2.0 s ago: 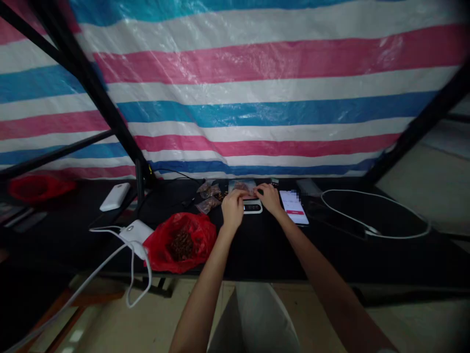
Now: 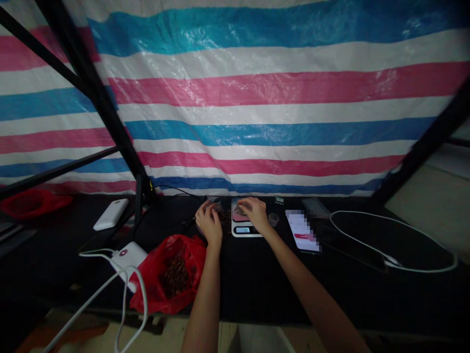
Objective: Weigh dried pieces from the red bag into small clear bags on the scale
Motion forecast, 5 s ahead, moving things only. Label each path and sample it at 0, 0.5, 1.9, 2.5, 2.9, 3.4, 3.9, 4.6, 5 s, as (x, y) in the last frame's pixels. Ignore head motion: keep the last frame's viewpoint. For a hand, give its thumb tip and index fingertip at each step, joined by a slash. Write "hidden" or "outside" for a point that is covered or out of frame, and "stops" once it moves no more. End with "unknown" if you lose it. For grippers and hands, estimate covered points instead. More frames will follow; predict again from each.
right hand: (240, 204)/(238, 202) (270, 202)/(268, 202) (255, 212)/(254, 212) (251, 211)/(251, 211) (254, 211)/(253, 212) (259, 209)/(258, 210) (241, 208)/(240, 207) (263, 202)/(263, 201) (268, 205)/(267, 206)

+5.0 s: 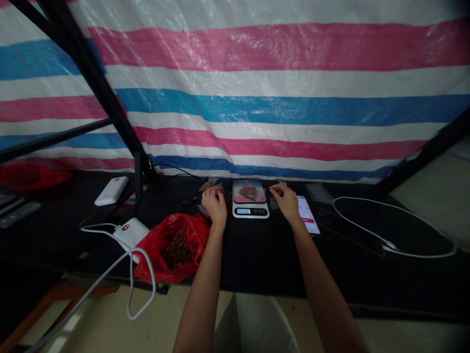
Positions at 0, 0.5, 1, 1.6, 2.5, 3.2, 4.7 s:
small clear zip bag of dried pieces: (249, 192) (249, 192) (251, 196) (251, 201) (245, 207) (244, 211) (247, 210)
left hand: (219, 192)/(222, 188) (222, 193)/(226, 189) (250, 201)/(248, 193) (247, 197)/(248, 197) (238, 194)/(240, 196) (239, 197)/(239, 199) (240, 199)/(241, 202)
right hand: (272, 189)/(270, 189) (266, 193)/(263, 190) (262, 188)/(261, 190) (261, 192)/(260, 192) (255, 195)/(253, 196) (255, 201)/(252, 202) (257, 201)/(256, 202)

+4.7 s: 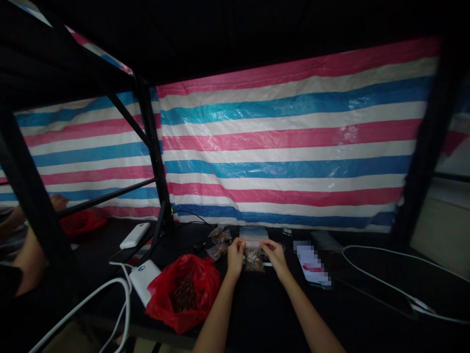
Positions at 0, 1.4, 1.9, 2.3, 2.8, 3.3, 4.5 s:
small clear zip bag of dried pieces: (253, 256) (254, 258) (255, 258) (256, 258) (256, 263) (256, 260) (216, 239)
left hand: (245, 240)/(247, 245) (248, 242)/(247, 245) (249, 242)/(248, 245) (252, 244)/(252, 247) (253, 246)/(253, 249) (253, 246)/(254, 248) (217, 241)/(206, 235)
right hand: (260, 242)/(260, 245) (259, 243)/(258, 246) (260, 243)/(259, 246) (257, 244)/(256, 245) (258, 246)/(256, 248) (256, 247)/(256, 248) (286, 235)/(283, 231)

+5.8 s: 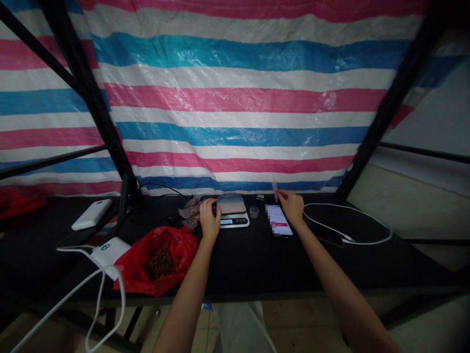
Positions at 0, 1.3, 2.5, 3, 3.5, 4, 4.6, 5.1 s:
small clear zip bag: (275, 191) (229, 206) (226, 207) (233, 214) (232, 212) (232, 211) (232, 205) (230, 205)
left hand: (218, 208)/(219, 203) (231, 213)/(233, 214) (228, 215)/(227, 220) (239, 221)/(235, 206) (236, 218)/(231, 203) (236, 218)/(232, 206) (231, 200)/(226, 194) (221, 207)/(219, 192)
right hand: (277, 193)/(276, 192) (234, 210)/(231, 208) (235, 210)/(235, 211) (237, 210)/(235, 209) (235, 208)/(235, 208) (233, 212)/(233, 211) (257, 207)/(252, 196) (257, 213)/(252, 202)

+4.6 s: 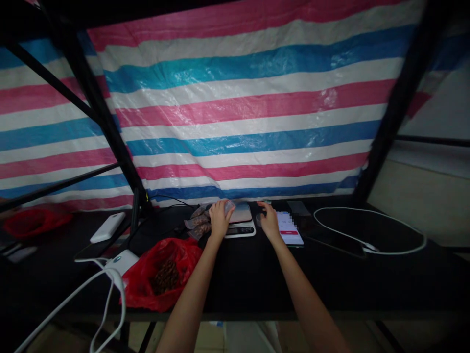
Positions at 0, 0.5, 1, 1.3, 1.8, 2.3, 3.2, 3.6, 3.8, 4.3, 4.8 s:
red plastic bag of dried pieces: (162, 276) (162, 276) (162, 276) (166, 280) (174, 278) (179, 270) (193, 265) (196, 258) (197, 257) (185, 257) (176, 259)
small clear plastic scoop cup: (259, 219) (260, 216) (253, 214) (192, 255) (177, 270) (182, 271) (201, 261) (202, 260) (203, 259) (217, 226) (257, 204)
left hand: (235, 208)/(230, 202) (224, 216)/(221, 201) (152, 262)/(142, 244) (154, 282)/(151, 267) (173, 295)/(155, 277) (175, 276)/(171, 264) (182, 267)/(182, 260) (181, 261)/(185, 255) (182, 259)/(186, 254) (158, 254)/(154, 246) (240, 219)/(237, 204)
right hand: (262, 214)/(257, 203) (263, 220)/(258, 209) (253, 217)/(254, 205) (202, 257)/(196, 244) (190, 267)/(184, 269) (196, 271)/(185, 267) (208, 268)/(203, 258) (210, 263)/(203, 253) (211, 261)/(205, 250) (217, 230)/(218, 219) (254, 207)/(257, 200)

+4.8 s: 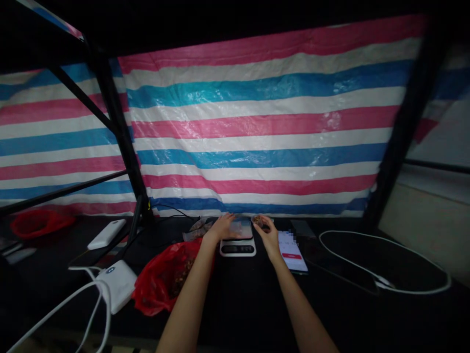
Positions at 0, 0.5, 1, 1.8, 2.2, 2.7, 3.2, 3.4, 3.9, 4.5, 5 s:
small clear zip bag: (236, 228) (243, 224) (245, 225) (244, 223) (246, 225) (239, 227) (239, 227) (239, 227) (239, 227) (239, 227) (245, 223)
red plastic bag of dried pieces: (167, 277) (167, 277) (167, 277) (167, 277) (167, 277) (167, 277) (168, 278) (172, 270) (176, 263) (174, 267) (174, 267)
small clear plastic scoop cup: (259, 222) (258, 220) (255, 222) (259, 220) (255, 221) (205, 258) (187, 269) (186, 270) (185, 270) (250, 224) (263, 215)
left hand: (240, 236)/(239, 219) (249, 230)/(248, 217) (250, 231)/(249, 220) (250, 227)/(246, 216) (249, 226)/(243, 209) (172, 322)/(150, 320) (186, 289)/(168, 285) (185, 286)/(167, 276) (173, 277)/(165, 267) (228, 239)/(227, 222) (252, 225)/(250, 216)
right hand: (256, 223)/(260, 216) (257, 221)/(261, 216) (254, 226)/(254, 215) (259, 222)/(262, 212) (254, 224)/(259, 218) (208, 265)/(200, 254) (190, 272)/(179, 273) (192, 274)/(179, 273) (186, 276)/(176, 265) (248, 227)/(250, 217) (264, 220)/(269, 214)

